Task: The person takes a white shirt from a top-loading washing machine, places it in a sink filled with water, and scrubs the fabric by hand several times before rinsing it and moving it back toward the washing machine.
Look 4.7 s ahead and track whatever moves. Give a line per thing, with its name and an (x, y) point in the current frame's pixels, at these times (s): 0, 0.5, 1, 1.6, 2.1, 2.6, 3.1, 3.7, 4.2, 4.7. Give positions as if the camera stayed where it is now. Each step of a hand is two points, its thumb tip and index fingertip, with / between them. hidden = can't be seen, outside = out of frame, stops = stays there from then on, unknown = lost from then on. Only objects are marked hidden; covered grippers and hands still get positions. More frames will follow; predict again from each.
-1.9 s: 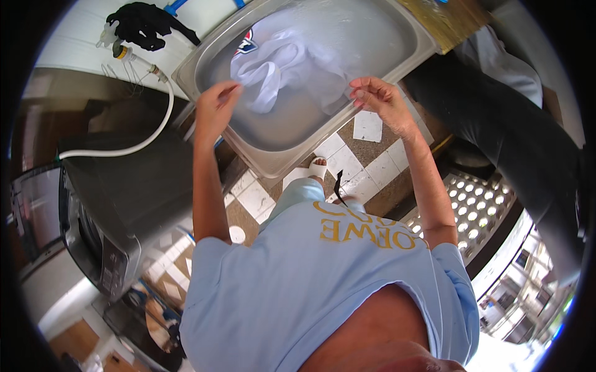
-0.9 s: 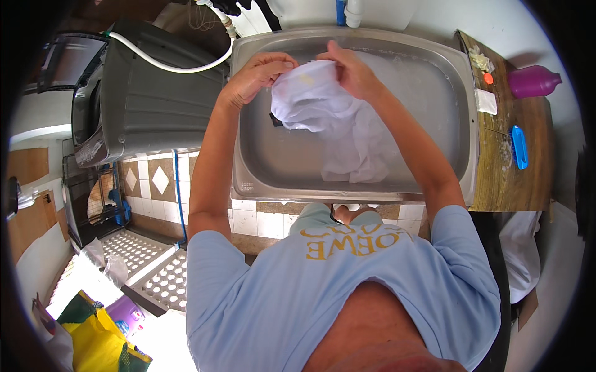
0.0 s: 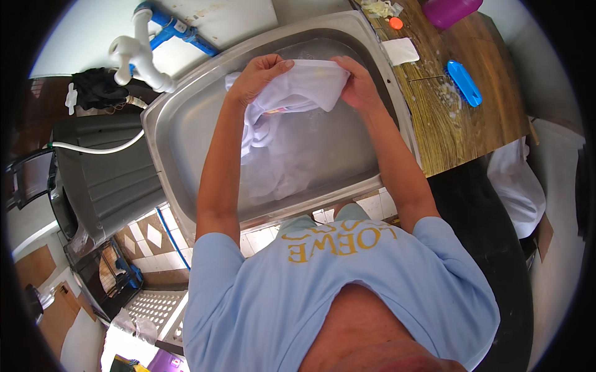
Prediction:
white shirt with colorful logo: (287, 107) (286, 102) (286, 109) (285, 107) (287, 113) (291, 108) (319, 97) (300, 94) (282, 104) (271, 116)
left hand: (289, 63)/(284, 72) (281, 61)/(285, 67) (283, 76)/(286, 84) (271, 67)/(275, 72) (291, 72)/(291, 63) (286, 68)/(284, 62) (385, 1)/outside (335, 17)/(329, 31) (272, 59)/(278, 66) (336, 67)/(332, 70)
right hand: (340, 56)/(336, 63) (329, 53)/(327, 58) (324, 54)/(326, 61) (315, 60)/(321, 65) (314, 63)/(321, 67) (315, 65)/(319, 66) (311, 65)/(314, 65) (319, 57)/(317, 57) (322, 53)/(313, 59) (310, 57)/(311, 68)

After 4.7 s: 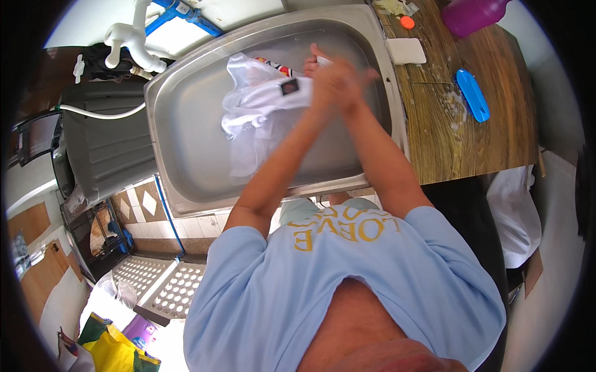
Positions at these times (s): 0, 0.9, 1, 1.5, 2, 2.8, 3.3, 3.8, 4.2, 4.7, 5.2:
white shirt with colorful logo: (263, 100) (248, 96) (251, 94) (286, 89) (274, 92) (278, 97) (283, 91) (278, 117) (278, 103) (255, 97) (273, 100)
left hand: (335, 58)/(332, 61) (306, 42)/(302, 46) (309, 40)/(305, 45) (287, 28)/(305, 44) (323, 48)/(316, 52) (284, 60)/(271, 70) (265, 44)/(280, 54) (307, 45)/(299, 57) (261, 36)/(275, 53) (321, 56)/(312, 60) (231, 44)/(257, 52)
right hand: (314, 46)/(313, 57) (310, 39)/(293, 52) (316, 39)/(300, 52) (337, 37)/(333, 56) (324, 45)/(309, 54) (316, 54)/(321, 55) (330, 47)/(314, 49) (310, 48)/(294, 53) (315, 44)/(310, 61) (319, 51)/(304, 58) (329, 31)/(321, 52)

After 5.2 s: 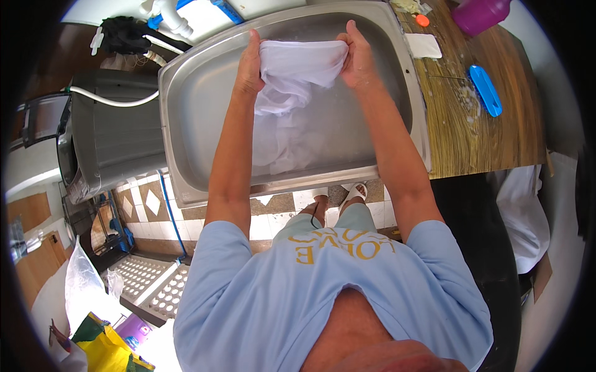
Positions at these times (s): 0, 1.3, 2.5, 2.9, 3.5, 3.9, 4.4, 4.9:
white shirt with colorful logo: (292, 88) (271, 92) (293, 84) (302, 80) (303, 81) (280, 85) (303, 81) (303, 75)
white soap bar: (423, 46) (423, 46) (423, 46) (413, 44) (416, 36) (317, 60) (411, 33) (420, 42)
left hand: (253, 31)/(278, 42) (219, 59)/(215, 52) (270, 48)/(286, 47) (309, 62)/(324, 62) (302, 62)/(319, 59) (306, 64)/(321, 57) (305, 60)/(330, 53) (286, 28)/(303, 34)
right hand: (350, 23)/(342, 43) (300, 58)/(298, 49) (328, 49)/(331, 38) (410, 48)/(413, 26) (414, 41)/(407, 18) (308, 59)/(310, 38) (396, 34)/(399, 19) (354, 41)/(341, 45)

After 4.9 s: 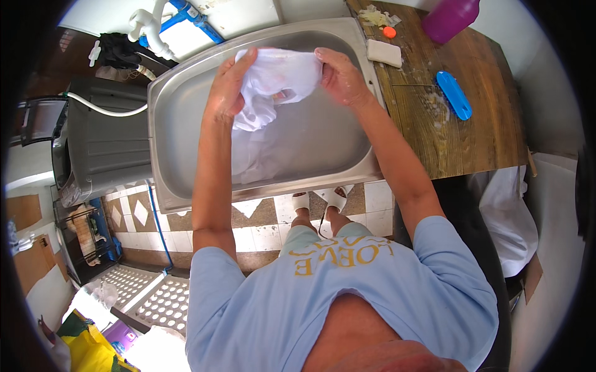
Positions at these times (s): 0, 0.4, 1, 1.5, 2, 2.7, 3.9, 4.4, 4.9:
white shirt with colorful logo: (270, 91) (266, 88) (283, 106) (273, 100) (267, 122) (254, 101) (259, 103) (292, 94) (292, 95)
left hand: (254, 49)/(270, 53) (250, 37)/(265, 41) (284, 69)/(275, 69) (351, 90)/(346, 95) (305, 56)/(297, 65) (321, 62)/(307, 73) (318, 62)/(316, 63) (284, 68)/(280, 73) (281, 73)/(279, 76)
right hand: (317, 58)/(306, 62) (315, 73)/(311, 75) (309, 74)/(315, 75) (316, 74)/(305, 66) (297, 56)/(284, 60) (303, 62)/(290, 60) (305, 57)/(292, 66) (326, 51)/(324, 54) (320, 58)/(318, 57)

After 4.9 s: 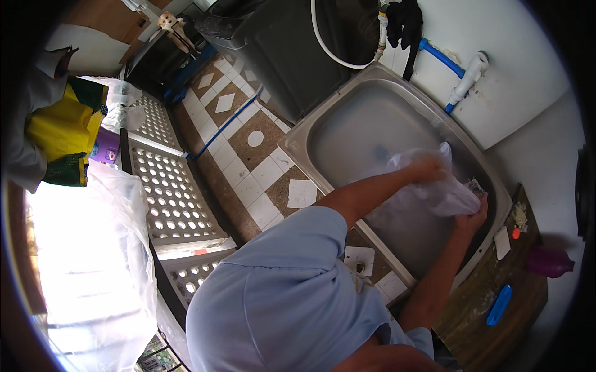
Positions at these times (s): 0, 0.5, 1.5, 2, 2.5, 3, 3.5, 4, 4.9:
white shirt with colorful logo: (430, 191) (405, 173) (417, 171) (430, 184) (415, 188) (417, 178) (430, 197) (456, 203) (422, 211)
left hand: (446, 174)/(441, 173) (472, 209)/(464, 205) (472, 186)/(459, 189) (460, 157)/(449, 161) (439, 170)/(432, 167) (470, 223)/(459, 220) (473, 174)/(458, 172) (455, 167)/(450, 171) (413, 178)/(411, 171)
right hand: (468, 193)/(466, 189) (470, 188)/(460, 181) (473, 186)/(458, 177) (490, 195)/(476, 196) (468, 184)/(464, 186) (460, 192)/(458, 181) (478, 185)/(469, 189) (514, 202)/(505, 205) (440, 280)/(452, 282)

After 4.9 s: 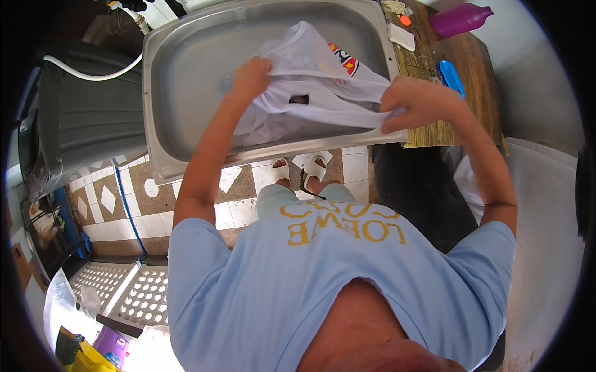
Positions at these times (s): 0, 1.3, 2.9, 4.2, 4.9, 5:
white shirt with colorful logo: (307, 86) (322, 73) (311, 62) (287, 92) (296, 79) (292, 78)
left hand: (273, 71)/(265, 68) (344, 65)/(320, 50) unknown
right hand: (386, 118)/(397, 108) (328, 15)/(314, 16) outside (300, 36)/(292, 36) (316, 101)/(333, 72) (301, 95)/(316, 67)

